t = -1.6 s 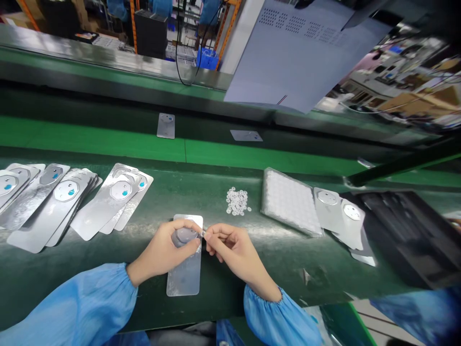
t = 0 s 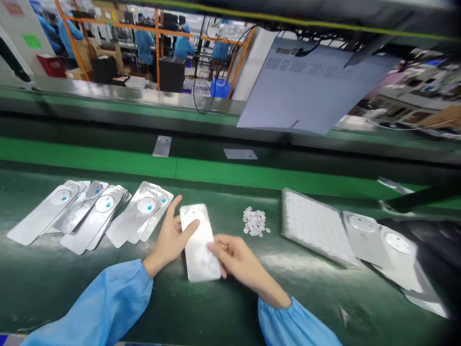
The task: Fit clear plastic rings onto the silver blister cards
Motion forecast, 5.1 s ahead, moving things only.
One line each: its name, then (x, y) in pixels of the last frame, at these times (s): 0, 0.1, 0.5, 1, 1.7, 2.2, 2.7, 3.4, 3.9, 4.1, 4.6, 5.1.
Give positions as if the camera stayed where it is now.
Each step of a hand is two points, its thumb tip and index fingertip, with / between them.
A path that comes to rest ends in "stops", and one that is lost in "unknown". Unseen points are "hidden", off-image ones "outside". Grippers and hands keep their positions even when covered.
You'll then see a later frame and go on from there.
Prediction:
silver blister card: (200, 242) (202, 214) (200, 142) stops
silver blister card: (162, 146) (162, 146) (162, 146) (189, 147) (194, 241) (196, 250) (197, 252) (195, 252) (182, 241) (185, 243) (196, 249) (192, 249)
left hand: (199, 222)/(183, 200) (191, 215)/(174, 192) (172, 154)/(169, 146) (201, 169)/(196, 169) (199, 219)/(196, 209) (202, 227)/(200, 231) unknown
right hand: (204, 240)/(210, 252) (203, 213)/(207, 227) (177, 212)/(180, 216) (200, 195)/(194, 195) (197, 236)/(205, 253) (208, 229)/(199, 223) (205, 229)/(199, 230) (267, 235)/(261, 240) (426, 296)/(418, 308) outside (339, 298)/(322, 284) (250, 287)/(248, 267)

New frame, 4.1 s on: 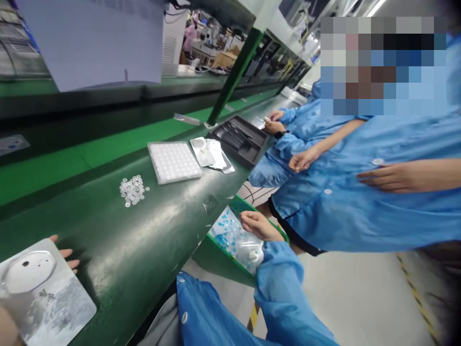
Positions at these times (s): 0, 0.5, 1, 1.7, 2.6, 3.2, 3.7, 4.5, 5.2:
silver blister card: (44, 299) (45, 302) (42, 307) (54, 290) (50, 312) (52, 309) (57, 311) (38, 323) outside
clear plastic ring: hidden hidden hidden (110, 268) (88, 270) (76, 265) (72, 270) hidden hidden
right hand: (238, 206)/(240, 206) (193, 211)/(187, 208) (142, 262)/(138, 244) (103, 273)/(115, 275) (74, 284)/(93, 276) (65, 275)/(87, 272) (61, 276)/(85, 275) (63, 280)/(71, 273) unknown

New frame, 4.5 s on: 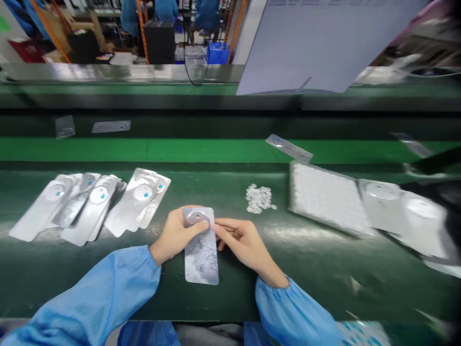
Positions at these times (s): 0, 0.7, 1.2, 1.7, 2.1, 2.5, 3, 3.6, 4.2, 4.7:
silver blister card: (201, 245) (185, 111) stops
silver blister card: (112, 126) (112, 126) (125, 125) (144, 123) (194, 224) (198, 232) (201, 239) (197, 240) (197, 243) (191, 250)
left hand: (213, 225)/(208, 213) (126, 114)/(122, 111) unknown

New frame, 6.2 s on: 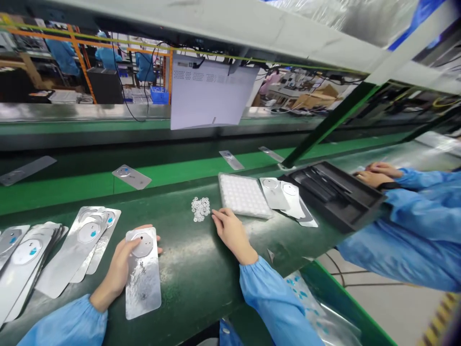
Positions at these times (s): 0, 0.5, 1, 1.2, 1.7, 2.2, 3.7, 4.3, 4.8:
silver blister card: (143, 272) (150, 262) (156, 253) (156, 255) (154, 264) (155, 265) (149, 267) (125, 189) (127, 155)
clear plastic ring: (212, 211) hidden hidden hidden (166, 247) (166, 243) hidden hidden hidden
right hand: (218, 217)/(212, 215) (204, 329)/(201, 308) (192, 270)/(189, 273) (173, 235)/(173, 238) (163, 243)/(172, 246) (163, 243)/(167, 251) (158, 266)/(164, 261) (125, 196)/(131, 205) (131, 233)/(131, 237)

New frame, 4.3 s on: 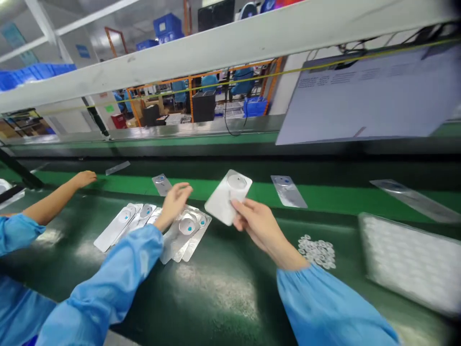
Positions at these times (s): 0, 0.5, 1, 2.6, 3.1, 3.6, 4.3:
silver blister card: (228, 197) (236, 166) stops
silver blister card: (163, 185) hidden hidden (239, 279) (237, 279) stops
right hand: (226, 203)/(226, 213) (221, 238)/(218, 241) (223, 230)/(220, 231) (244, 259)/(236, 253) (242, 258)/(237, 259) (248, 250)/(247, 259) (246, 262)/(239, 255)

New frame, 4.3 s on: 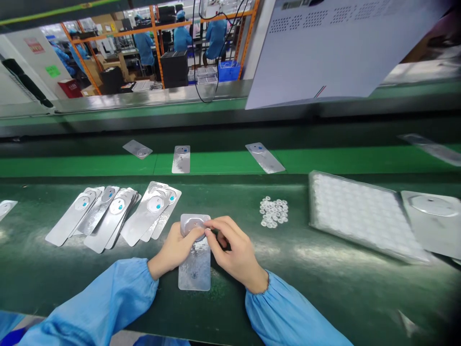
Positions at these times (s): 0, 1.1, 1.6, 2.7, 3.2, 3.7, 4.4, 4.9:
silver blister card: (181, 159) (181, 159) (181, 159) (181, 159) (181, 159) (133, 163) hidden hidden
silver blister card: (264, 158) (264, 158) (264, 158) (264, 158) (264, 158) (264, 158) (243, 196) (224, 230)
left hand: (206, 228)/(205, 235) (193, 221)/(207, 230) (205, 224)/(201, 219) (228, 171)/(223, 151) (173, 143)/(164, 135) (145, 164)/(139, 159) unknown
right hand: (210, 232)/(203, 227) (218, 226)/(217, 233) outside (309, 259)/(291, 257) unknown

